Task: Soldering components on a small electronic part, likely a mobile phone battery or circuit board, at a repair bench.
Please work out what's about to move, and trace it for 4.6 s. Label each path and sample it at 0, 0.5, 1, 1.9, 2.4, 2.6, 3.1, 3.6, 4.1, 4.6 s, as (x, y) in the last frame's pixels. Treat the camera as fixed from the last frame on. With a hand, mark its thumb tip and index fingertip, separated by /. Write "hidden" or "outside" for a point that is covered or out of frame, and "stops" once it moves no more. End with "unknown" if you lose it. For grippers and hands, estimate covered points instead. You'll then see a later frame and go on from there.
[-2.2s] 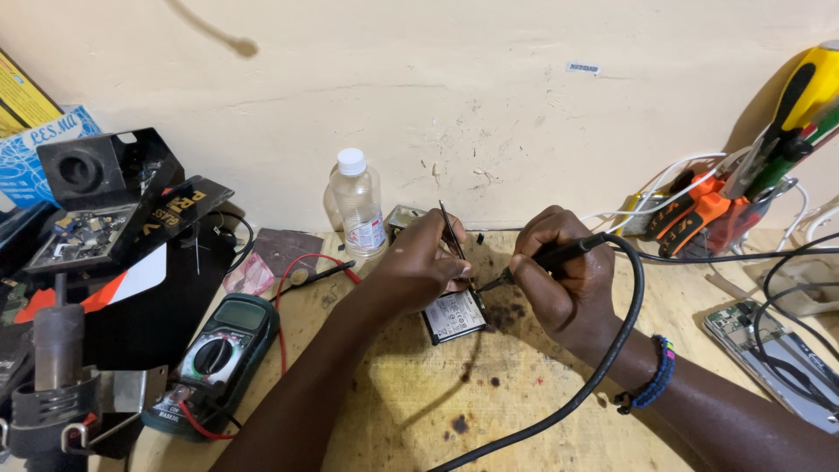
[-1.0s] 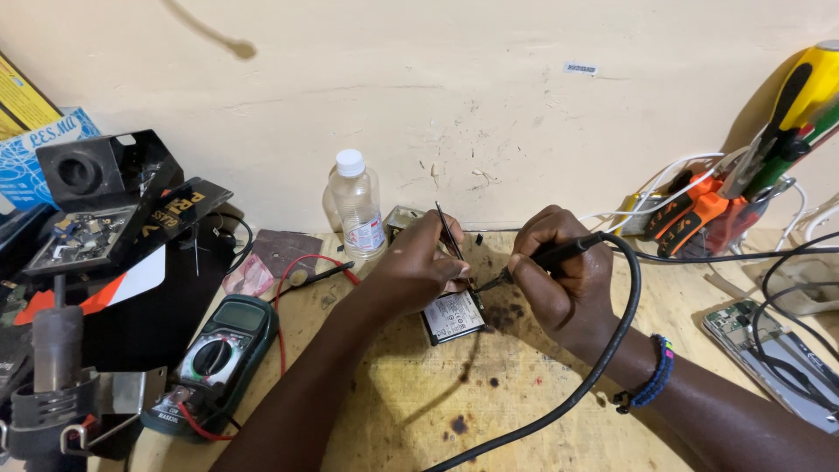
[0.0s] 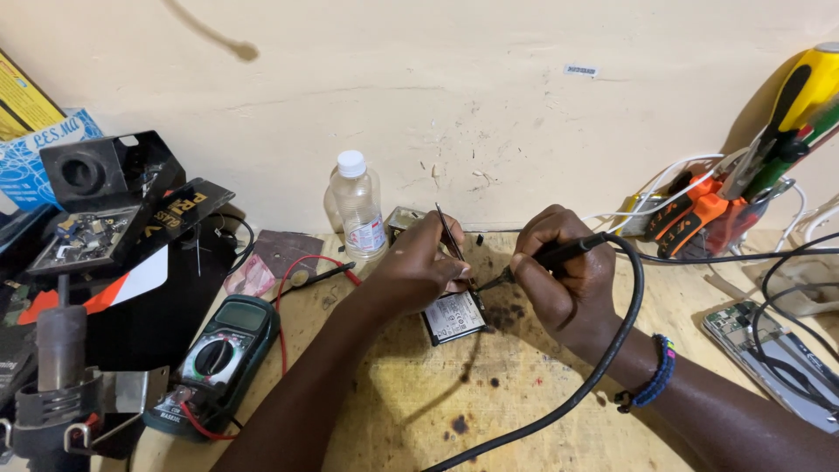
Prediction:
left hand: (459, 271)/(462, 250) (459, 270)/(464, 249) (459, 272)/(463, 251) (460, 268)/(467, 240) (460, 259)/(462, 231) (462, 257)/(462, 230) (459, 253)/(456, 229) (464, 260)/(434, 207) (466, 260)/(432, 199) (466, 261)/(431, 197)

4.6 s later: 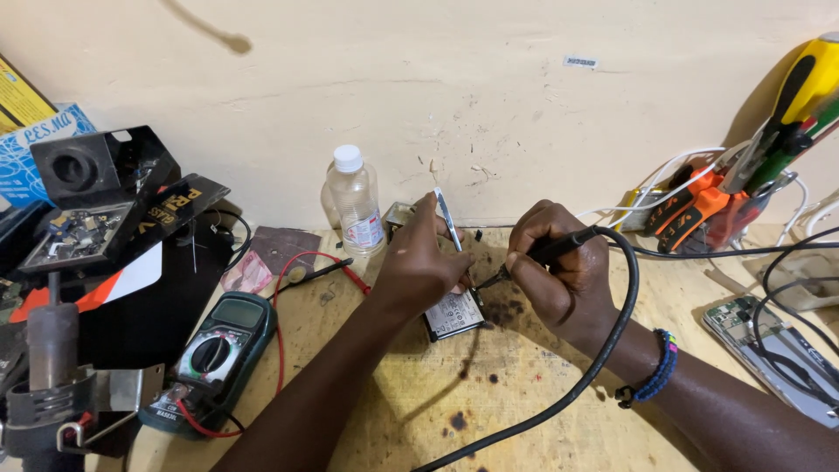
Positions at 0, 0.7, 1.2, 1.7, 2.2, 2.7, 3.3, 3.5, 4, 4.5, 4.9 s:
black soldering iron: (543, 253) (542, 252) (543, 253) (547, 252) (548, 249) (549, 246) (549, 246) (551, 246) stops
metal tweezers: (454, 236) (453, 238) (453, 237) (453, 234) (457, 228) (462, 218) (464, 268) (464, 268) (466, 267) (450, 219) (452, 263)
left hand: (463, 257)/(428, 192) (466, 258)/(430, 195) (458, 254)/(424, 193) (464, 254)/(429, 193) (464, 255)/(439, 190) (462, 248)/(467, 244) (456, 290)/(470, 271) (463, 292)/(473, 269) (458, 290)/(468, 273) (455, 221)/(463, 245) (463, 343)/(453, 281)
right hand: (505, 245)/(518, 256) (505, 244)/(518, 256) (505, 244)/(517, 257) (509, 244)/(522, 255) (512, 240)/(525, 252) (514, 233)/(527, 248) (515, 231)/(528, 247) (519, 232)/(529, 247) (526, 230)/(537, 245) stops

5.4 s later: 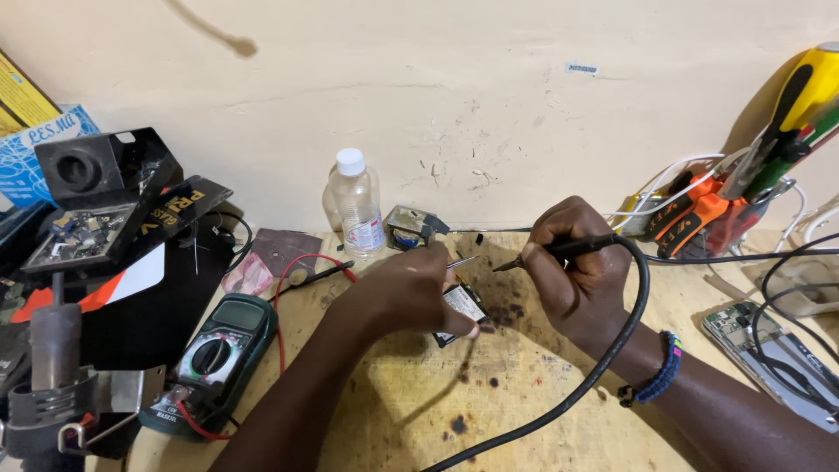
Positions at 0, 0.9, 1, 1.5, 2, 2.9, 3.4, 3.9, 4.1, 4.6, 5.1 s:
black soldering iron: (557, 252) (548, 261) (548, 262) (545, 265) stops
metal tweezers: (455, 264) (437, 213) (435, 215) (447, 228) (453, 237) (459, 238) (463, 240) (458, 245) stops
left hand: (474, 336)/(444, 285) (438, 195)/(450, 209) (435, 196)/(446, 210) (452, 229)/(457, 225) (459, 239)/(465, 228) (466, 256)/(471, 230) (469, 264)/(477, 243) (478, 268)/(477, 270) (478, 269)/(478, 268) (470, 267)/(479, 264) (469, 269)/(478, 261)
right hand: (527, 234)/(540, 251) (511, 253)/(522, 266) stops

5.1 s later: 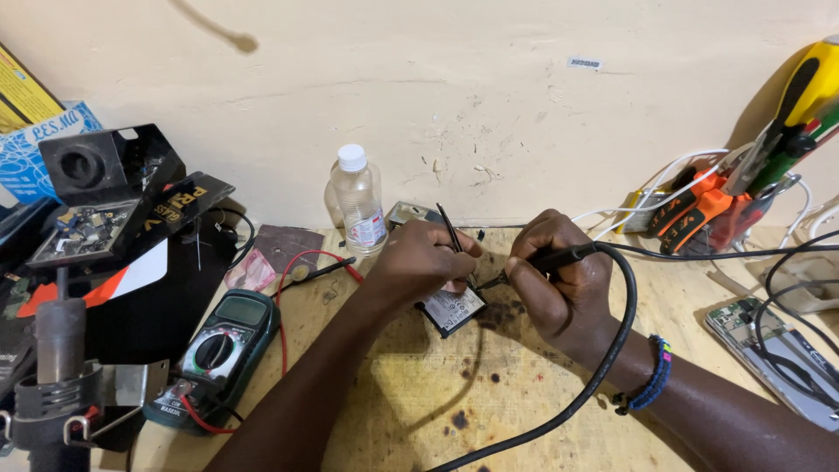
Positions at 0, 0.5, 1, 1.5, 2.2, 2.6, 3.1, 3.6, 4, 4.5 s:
black soldering iron: (541, 264) (547, 261) (544, 260) (543, 259) (546, 258) (545, 257) (542, 262) (541, 259) (543, 253) (550, 236)
left hand: (469, 264)/(479, 257) (471, 265)/(476, 266) (471, 267)/(479, 261) (465, 267)/(478, 257) (472, 266)/(475, 266) (473, 267)/(469, 264) (471, 267)/(472, 270) (471, 269)/(476, 273) (472, 268)/(475, 259) (475, 260)/(471, 252)
right hand: (511, 248)/(522, 264) (509, 247)/(522, 262) (515, 245)/(526, 262) (519, 242)/(528, 257) (518, 240)/(527, 258) (519, 238)/(529, 255) (513, 243)/(520, 261) (512, 241)/(523, 259) (522, 252)/(526, 257) (543, 219)/(552, 230)

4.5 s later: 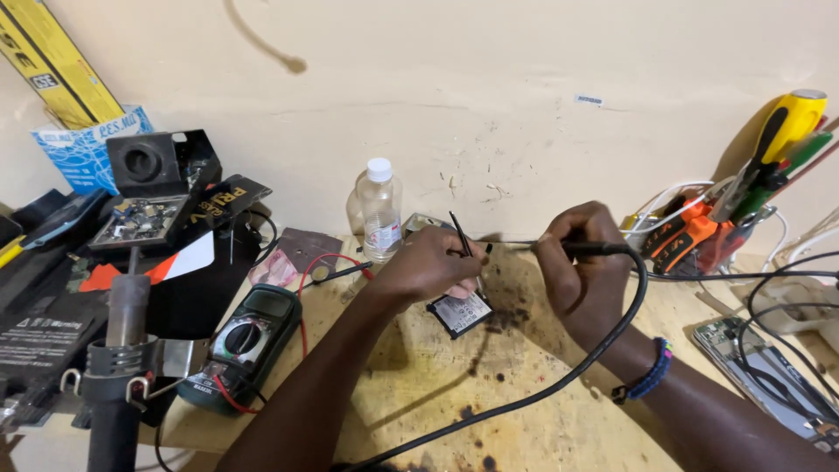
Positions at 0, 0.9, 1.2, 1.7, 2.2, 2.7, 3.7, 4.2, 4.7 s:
black soldering iron: (556, 246) (546, 206) (546, 221) (546, 227) (547, 250) stops
metal tweezers: (465, 248) (467, 270) (478, 271) (476, 257) (468, 234) (466, 237) (469, 236) stops
phone battery with white label: (460, 311) (469, 307) (477, 303) (472, 281) stops
left hand: (488, 265)/(483, 261) (477, 323)/(451, 289) (485, 329)/(459, 285) (481, 308)/(464, 270) (476, 203)/(482, 226) (469, 220)/(473, 228) (474, 238)/(468, 209) (482, 245)/(469, 204) (470, 265)/(461, 205)
right hand: (550, 231)/(558, 241) (548, 178)/(540, 195) (545, 206)/(538, 216) (521, 219)/(542, 219) (519, 242)/(532, 249) (519, 244)/(529, 255) stops

